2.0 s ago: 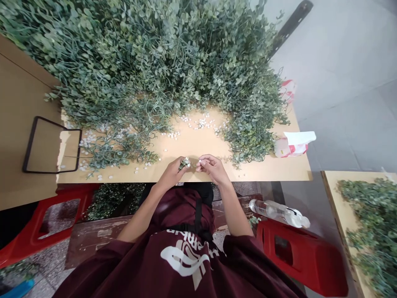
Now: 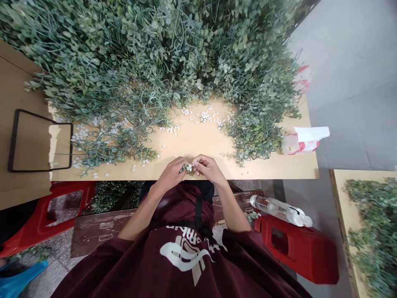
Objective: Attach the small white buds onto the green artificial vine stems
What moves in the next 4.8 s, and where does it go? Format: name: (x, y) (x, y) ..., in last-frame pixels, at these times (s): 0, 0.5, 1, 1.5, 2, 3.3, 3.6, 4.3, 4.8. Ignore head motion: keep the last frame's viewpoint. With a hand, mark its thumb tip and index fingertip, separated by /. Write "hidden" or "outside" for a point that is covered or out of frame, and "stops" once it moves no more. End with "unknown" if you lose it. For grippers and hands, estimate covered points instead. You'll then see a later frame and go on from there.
green artificial vine sprig: hidden hidden hidden hidden hidden (292, 94) (227, 130) (190, 182) (186, 191)
left hand: (189, 167)/(191, 171) (189, 167)/(190, 170) (189, 165)/(188, 169) (190, 166)/(190, 168) (195, 175)/(197, 168) (189, 165)/(192, 161) (186, 163)/(189, 156) (188, 186)/(185, 180) (185, 195)/(190, 189)
right hand: (194, 163)/(193, 166) (193, 163)/(193, 166) (193, 165)/(191, 163) (192, 166)/(190, 165) (201, 174)/(200, 174) (287, 86)/(276, 88) (241, 120)/(231, 122) (189, 185)/(191, 188) (189, 193)/(192, 195)

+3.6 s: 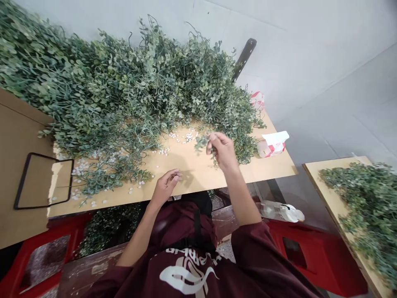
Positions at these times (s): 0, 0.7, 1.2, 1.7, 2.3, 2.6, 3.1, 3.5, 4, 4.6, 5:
green artificial vine sprig: (203, 144) (182, 192) (180, 201) (168, 189) (164, 182) (167, 185) (175, 186) stops
small white bud: hidden hidden hidden hidden (165, 151) (174, 158) (180, 169) stops
left hand: (178, 177)/(180, 171) (180, 195)/(178, 191) (179, 203)/(183, 199) (156, 181)/(158, 180) (161, 172)/(163, 169) (165, 167)/(169, 166) (177, 171)/(179, 177) stops
right hand: (210, 135)/(206, 138) (181, 194)/(185, 198) (182, 202)/(187, 206) (165, 187)/(169, 192) (167, 153)/(167, 155) (172, 160)/(173, 161) (181, 167)/(181, 169) stops

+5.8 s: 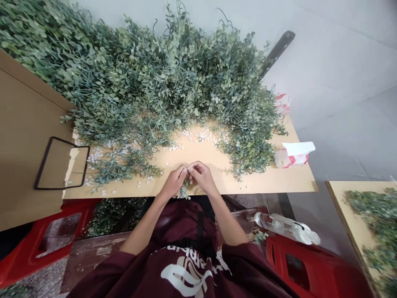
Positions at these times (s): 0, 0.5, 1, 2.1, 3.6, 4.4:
green artificial vine sprig: (185, 185) (186, 179) (187, 175) (190, 174) (187, 178) (187, 178)
small white bud: hidden (185, 149) (190, 153) (196, 167) (192, 170) (191, 169)
left hand: (187, 169)/(187, 177) (185, 168)/(186, 172) (189, 175)/(183, 174) (189, 170)/(190, 166) (189, 173)/(189, 173) (188, 172)/(188, 172)
right hand: (188, 169)/(189, 170) (185, 151)/(184, 151) (188, 153)/(190, 154) (196, 169)/(195, 170) (194, 169)/(193, 172) (192, 168)/(192, 171)

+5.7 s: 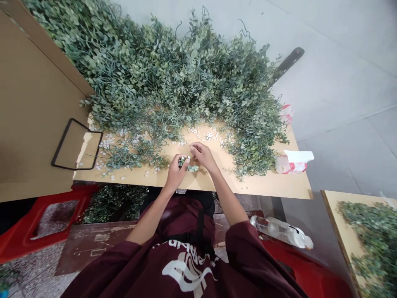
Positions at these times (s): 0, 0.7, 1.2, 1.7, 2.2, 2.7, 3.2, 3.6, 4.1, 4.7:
green artificial vine sprig: (187, 165) (196, 161) (201, 165) (199, 160) (197, 163) stops
small white bud: hidden (207, 146) (211, 152) (208, 157) (205, 159) stops
left hand: (188, 160)/(188, 158) (196, 160)/(198, 153) (208, 169)/(206, 157) (199, 160)/(200, 158) (201, 161)/(202, 162) (201, 162)/(202, 165) stops
right hand: (190, 148)/(189, 148) (206, 145)/(206, 146) (213, 150)/(211, 150) (209, 155)/(207, 157) (206, 157)/(204, 160) stops

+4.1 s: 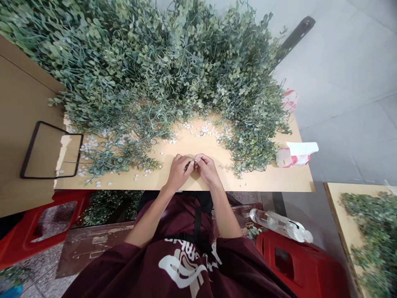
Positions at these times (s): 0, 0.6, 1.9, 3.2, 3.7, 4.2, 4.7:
green artificial vine sprig: (189, 166) (188, 165) (214, 212) hidden hidden hidden hidden
tangled green vine sprigs: hidden hidden hidden hidden (243, 54) outside outside
left hand: (193, 162)/(194, 167) (193, 161)/(194, 166) (196, 173)/(200, 166) (187, 161)/(186, 151) (187, 163)/(186, 152) stops
right hand: (196, 158)/(195, 161) (197, 158)/(195, 159) (222, 199)/(223, 201) (197, 84)/(197, 83) (257, 17)/(243, 39) outside outside

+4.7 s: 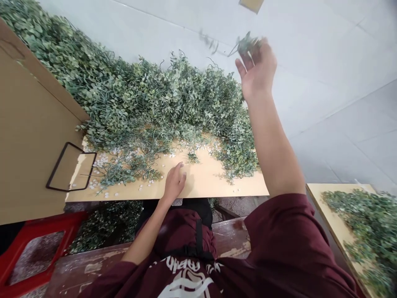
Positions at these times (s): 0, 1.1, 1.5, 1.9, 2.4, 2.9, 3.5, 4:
green artificial vine sprig: (193, 156) (176, 175) (174, 173) (174, 173) (176, 149) (163, 148) (167, 157) (172, 161)
tangled green vine sprigs: (246, 46) (193, 143) (189, 143) (188, 143) (183, 131) (194, 132) (179, 145) (183, 151)
left hand: (185, 173)/(183, 163) (180, 174)/(179, 169) (178, 173)/(178, 168) (178, 172)/(178, 167) (185, 152)/(176, 136) (167, 141)/(169, 142) (172, 153)/(170, 159) (176, 160)/(177, 156)
right hand: (262, 42)/(250, 45) (195, 145)/(194, 135) (194, 138)/(192, 139) (189, 142)/(188, 143) (186, 137)/(185, 140) (200, 135)/(198, 141) (180, 151)/(175, 139) (183, 147)/(185, 152)

